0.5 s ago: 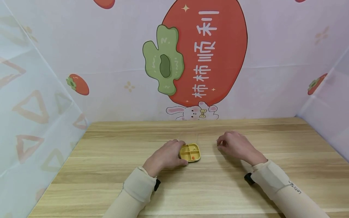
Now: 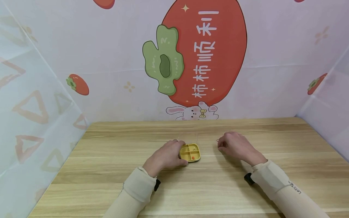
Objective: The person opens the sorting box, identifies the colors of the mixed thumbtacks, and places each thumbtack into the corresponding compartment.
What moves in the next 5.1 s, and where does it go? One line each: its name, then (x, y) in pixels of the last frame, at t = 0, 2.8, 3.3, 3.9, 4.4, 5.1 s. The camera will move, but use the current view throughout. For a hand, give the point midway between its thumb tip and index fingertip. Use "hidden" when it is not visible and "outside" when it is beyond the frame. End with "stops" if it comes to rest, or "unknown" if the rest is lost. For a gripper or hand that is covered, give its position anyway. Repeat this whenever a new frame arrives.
right hand: (218, 149) (209, 146) (200, 148) (193, 147) stops

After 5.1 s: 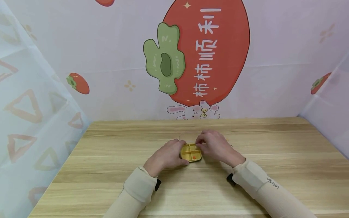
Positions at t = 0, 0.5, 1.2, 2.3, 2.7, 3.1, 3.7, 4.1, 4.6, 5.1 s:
right hand: (194, 146) (194, 147) (194, 147) (195, 147) (196, 147) (198, 145) (209, 143) (216, 144) (224, 145) (229, 146)

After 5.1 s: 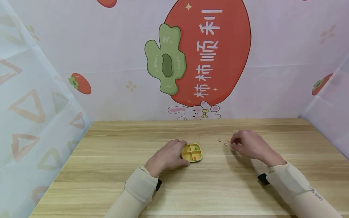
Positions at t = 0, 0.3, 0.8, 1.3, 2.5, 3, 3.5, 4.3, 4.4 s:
right hand: (230, 146) (231, 148) (231, 152) (231, 152) (232, 152) (233, 153) (231, 151) (226, 149) unknown

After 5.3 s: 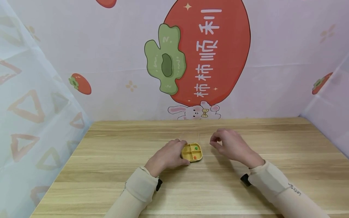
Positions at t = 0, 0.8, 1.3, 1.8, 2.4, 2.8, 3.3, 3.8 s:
right hand: (209, 145) (203, 146) (196, 148) (191, 152) (187, 154) stops

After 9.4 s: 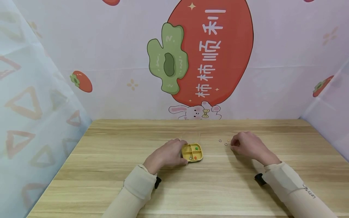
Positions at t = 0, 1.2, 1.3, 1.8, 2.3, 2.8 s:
right hand: (230, 148) (231, 148) (231, 149) (230, 147) (226, 147) (220, 147)

